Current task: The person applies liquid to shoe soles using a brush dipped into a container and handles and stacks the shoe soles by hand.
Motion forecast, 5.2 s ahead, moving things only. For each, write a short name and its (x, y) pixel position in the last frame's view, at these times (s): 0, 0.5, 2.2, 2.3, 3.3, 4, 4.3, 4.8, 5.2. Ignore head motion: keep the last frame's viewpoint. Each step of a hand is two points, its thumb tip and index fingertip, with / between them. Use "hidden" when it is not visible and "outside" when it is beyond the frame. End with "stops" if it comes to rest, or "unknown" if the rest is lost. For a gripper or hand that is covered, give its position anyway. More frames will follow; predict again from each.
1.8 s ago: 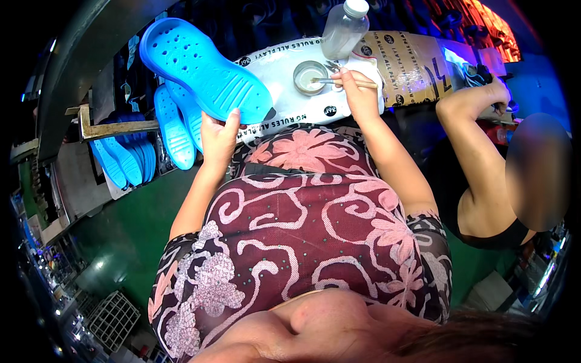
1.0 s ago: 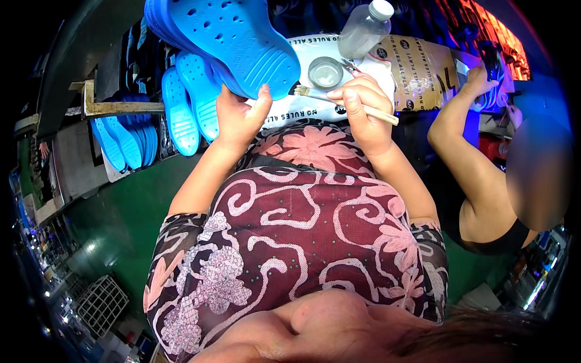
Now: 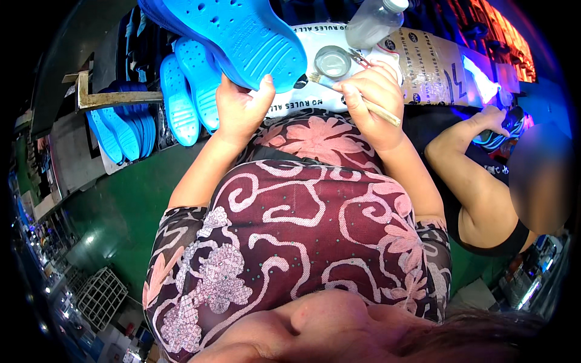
wooden-handled brush: (354, 98) (350, 99) (382, 91) (384, 91) (390, 90) (368, 93) (363, 89) (360, 85) (356, 83)
blue shoe sole: (238, 34) (230, 42) (216, 42) (220, 38) (263, 57) hidden hidden hidden hidden
blue shoe sole: (202, 83) (202, 83) (202, 83) (202, 83) (202, 83) (177, 82) (171, 82) (163, 82) (172, 82)
left hand: (271, 77)/(254, 55) (271, 83)/(260, 66) (265, 82)/(246, 60) (264, 84)/(243, 60) (255, 71)/(264, 69) unknown
right hand: (343, 88)/(346, 90) (337, 92)/(343, 94) (390, 76)/(376, 83) (393, 76)/(379, 82) (403, 79)/(386, 83) (375, 80)/(358, 84) (370, 76)/(353, 80) (353, 71)/(337, 77) (367, 68)/(352, 77)

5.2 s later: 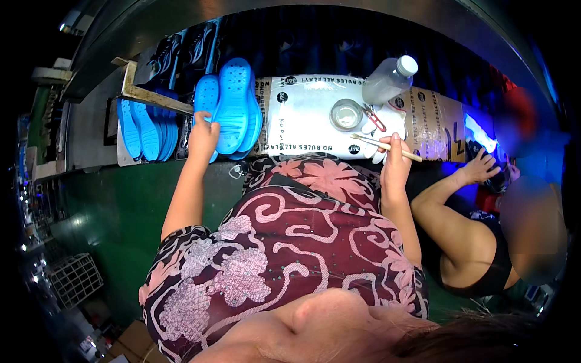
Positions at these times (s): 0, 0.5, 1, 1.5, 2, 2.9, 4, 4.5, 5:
wooden-handled brush: (386, 146) (383, 144) (364, 153) (359, 154) (356, 151) (359, 151) (393, 165) (376, 151) (378, 151)
blue shoe sole: (234, 104) (249, 90) (288, 76) (284, 79) (274, 81) (275, 79) hidden hidden hidden
left hand: (216, 125)/(206, 115) (267, 127)/(260, 106) (300, 125)/(289, 101) (298, 126)/(288, 102) (299, 128)/(294, 108) (302, 124)/(292, 105) unknown
right hand: (396, 135)/(383, 141) (392, 131)/(378, 138) (358, 141)/(355, 146) (351, 142)/(351, 147) (348, 141)/(347, 146) (354, 141)/(351, 145) (399, 154)/(387, 156) (379, 140)/(366, 143) (388, 139)/(374, 145)

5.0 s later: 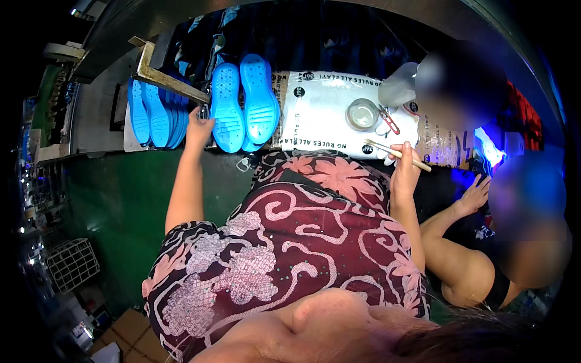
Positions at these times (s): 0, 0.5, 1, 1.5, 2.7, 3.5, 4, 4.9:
wooden-handled brush: (398, 154) (396, 158) (397, 161) (402, 161) (396, 164) (381, 164) (375, 170) (383, 170)
blue shoe sole: (259, 96) (259, 96) (261, 100) (282, 90) (338, 68) (339, 84) (335, 89) (324, 98)
left hand: (216, 121)/(203, 110) (222, 110)/(217, 99) (244, 117)/(237, 110) (259, 105)/(262, 104) (338, 122)/(333, 99) (335, 131)/(333, 112) (334, 133)/(333, 113) (339, 130)/(344, 114)
right hand: (408, 144)/(394, 148) (405, 147)/(392, 150) (404, 150)/(389, 152) (406, 149)/(392, 151) (404, 151)/(390, 154) (376, 153)/(374, 157) (369, 160)/(371, 163) (382, 161)/(377, 163)

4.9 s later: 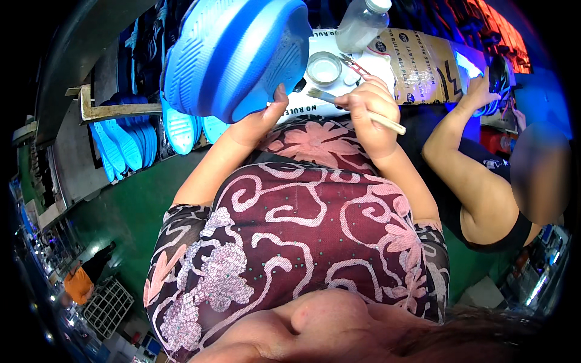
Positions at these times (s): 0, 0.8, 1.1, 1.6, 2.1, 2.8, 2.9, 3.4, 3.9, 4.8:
wooden-handled brush: (356, 109) (384, 116) (383, 113) (357, 98) (370, 100) (340, 71) (350, 70) (335, 93) (332, 95) (325, 99)
blue shoe sole: (180, 127) (180, 127) (180, 127) (167, 108) (155, 91) (181, 88) (178, 87) (201, 47) (204, 46) (198, 50)
right hand: (349, 98)/(346, 104) (390, 102)/(375, 108) (386, 100)/(372, 104) (357, 86)/(345, 93) (375, 84)/(360, 93) (333, 65)/(333, 67) (344, 61)/(338, 66) (336, 73)/(321, 84) (322, 78)/(316, 88) (312, 88)/(312, 93)

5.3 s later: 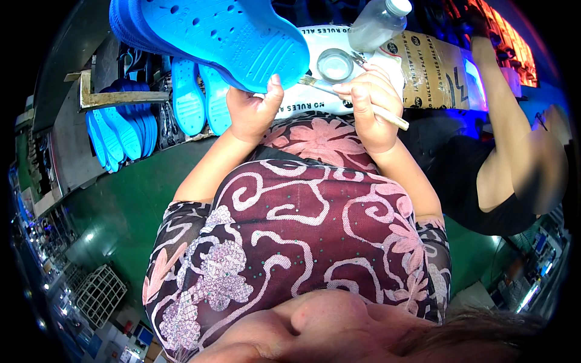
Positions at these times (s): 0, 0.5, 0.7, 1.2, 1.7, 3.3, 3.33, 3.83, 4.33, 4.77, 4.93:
wooden-handled brush: (354, 100) (362, 99) (360, 96) (392, 107) (382, 109) (351, 67) (354, 67) (354, 69) (335, 92) (337, 93) (332, 91)
blue shoe sole: (227, 38) (241, 38) (242, 38) outside hidden hidden hidden hidden hidden hidden hidden
blue shoe sole: (216, 102) (216, 102) (216, 102) hidden hidden (214, 87) (214, 86) (205, 70) (220, 32) stops
left hand: (277, 78)/(267, 63) (275, 74)/(259, 54) (276, 75)/(259, 54) (251, 76)/(246, 40) unknown
right hand: (349, 88)/(342, 93) (357, 84)/(350, 91) (353, 85)/(350, 90) (380, 89)/(373, 94) (385, 96)/(375, 100) (344, 59)/(345, 62) (347, 58)/(346, 61) (350, 59)/(347, 66) (329, 77)/(323, 85) (326, 78)/(325, 88) (322, 76)/(323, 86)

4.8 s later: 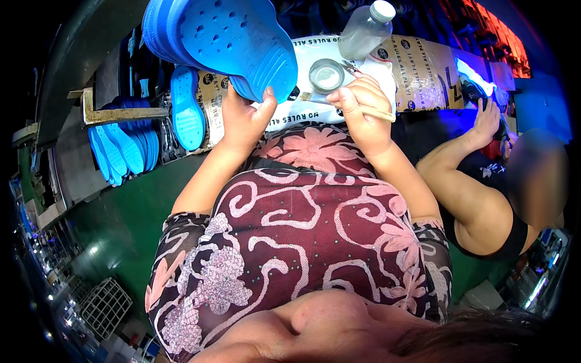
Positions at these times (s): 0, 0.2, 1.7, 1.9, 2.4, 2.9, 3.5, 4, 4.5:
wooden-handled brush: (348, 105) (343, 104) (351, 115) (369, 106) (383, 115) (376, 111) (359, 103) (363, 104) (355, 115)
blue shoe sole: (234, 45) (238, 46) (259, 80) (189, 51) (480, 23) hidden hidden hidden hidden
blue shoe sole: (187, 109) (187, 109) (187, 109) (187, 109) hidden hidden (172, 97) (191, 90) (248, 55)
left hand: (271, 90)/(255, 71) (273, 93)/(257, 73) (286, 100)/(286, 75) (261, 81)/(249, 58) (459, 32)/(453, 20) outside (172, 126)/(174, 131) (216, 127)/(208, 115) (270, 99)/(258, 87)
right hand: (338, 92)/(336, 101) (335, 90)/(334, 98) (332, 100)/(336, 107) (370, 89)/(360, 98) (388, 103)/(375, 109) (382, 99)/(367, 104) (361, 88)/(347, 96) (360, 89)/(345, 99) (353, 99)/(344, 110)

